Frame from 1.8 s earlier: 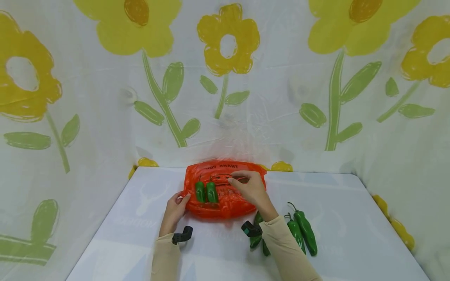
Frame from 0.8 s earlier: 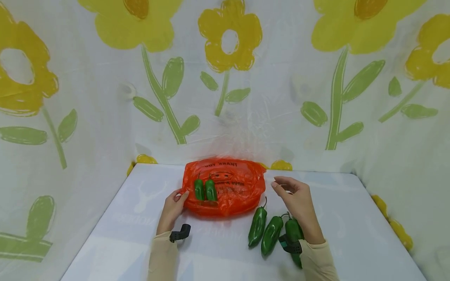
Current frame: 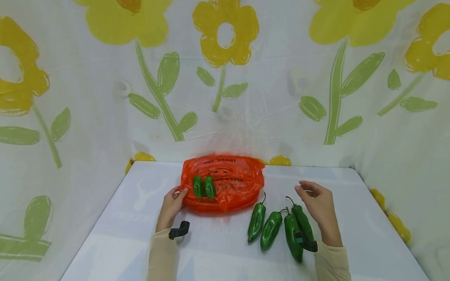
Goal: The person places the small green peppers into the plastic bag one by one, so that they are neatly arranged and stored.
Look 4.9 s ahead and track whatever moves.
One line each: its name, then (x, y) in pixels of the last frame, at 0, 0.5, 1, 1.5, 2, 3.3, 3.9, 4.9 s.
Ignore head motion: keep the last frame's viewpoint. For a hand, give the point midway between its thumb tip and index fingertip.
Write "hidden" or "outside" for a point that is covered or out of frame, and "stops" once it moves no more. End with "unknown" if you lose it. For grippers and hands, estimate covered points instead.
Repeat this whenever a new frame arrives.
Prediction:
slender green pepper: (303, 224) (303, 224) (303, 224) (303, 224) (302, 224) (303, 219) (300, 215) (288, 201)
right hand: (297, 185) (302, 193) (301, 200) (300, 205) (298, 210) (301, 207) (299, 204) (288, 190)

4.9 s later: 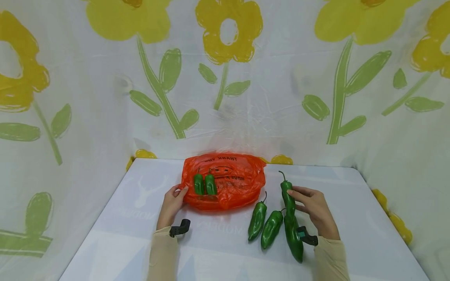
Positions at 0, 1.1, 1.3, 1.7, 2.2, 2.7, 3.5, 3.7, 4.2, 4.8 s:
slender green pepper: (289, 201) (272, 189) (269, 187) (263, 182) (254, 179) (245, 176) (234, 176) (232, 178) (228, 178) (226, 176)
right hand: (289, 190) (272, 176) (269, 174) (263, 170) (253, 166) (243, 165) (232, 165) (229, 167) (225, 167) (223, 165)

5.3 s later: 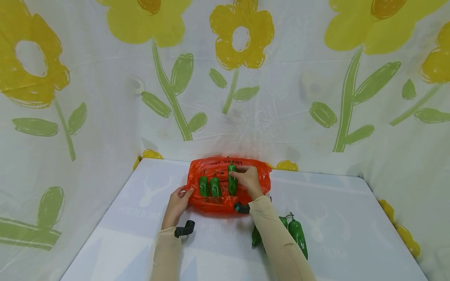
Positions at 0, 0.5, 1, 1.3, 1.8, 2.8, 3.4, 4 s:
slender green pepper: (233, 180) (230, 186) (228, 187) (226, 187) (226, 188) (222, 190) stops
right hand: (231, 171) (228, 179) (225, 181) (223, 181) (224, 184) stops

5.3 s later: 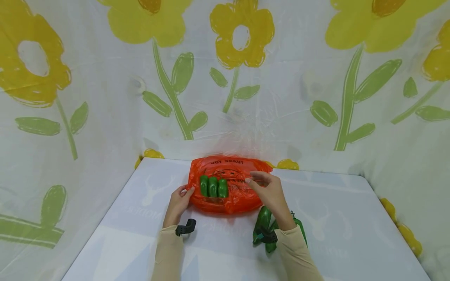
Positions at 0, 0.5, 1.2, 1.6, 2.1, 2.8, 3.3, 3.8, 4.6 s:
right hand: (246, 178) (268, 177) (292, 182) (302, 188) (304, 196) (298, 215) (295, 221) (293, 225) (295, 219)

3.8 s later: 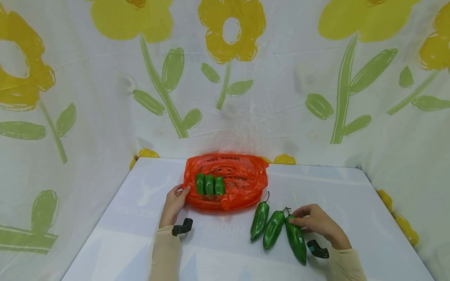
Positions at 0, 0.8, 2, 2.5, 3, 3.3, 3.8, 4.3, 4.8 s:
plump green pepper: (296, 238) (294, 233) (288, 225) (283, 219) (278, 210) (275, 206) (268, 198) (263, 192) (255, 187)
right hand: (290, 220) (293, 215) (291, 205) (286, 200) (282, 191) (279, 187) (273, 180) (269, 174) (262, 169)

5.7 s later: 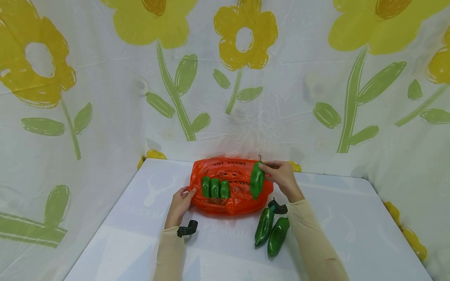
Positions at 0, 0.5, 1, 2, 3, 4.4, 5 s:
plump green pepper: (257, 180) (251, 180) (247, 181) (241, 187) (237, 189) stops
right hand: (260, 166) (254, 165) (248, 166) (240, 174) (236, 179) (233, 183) (232, 184)

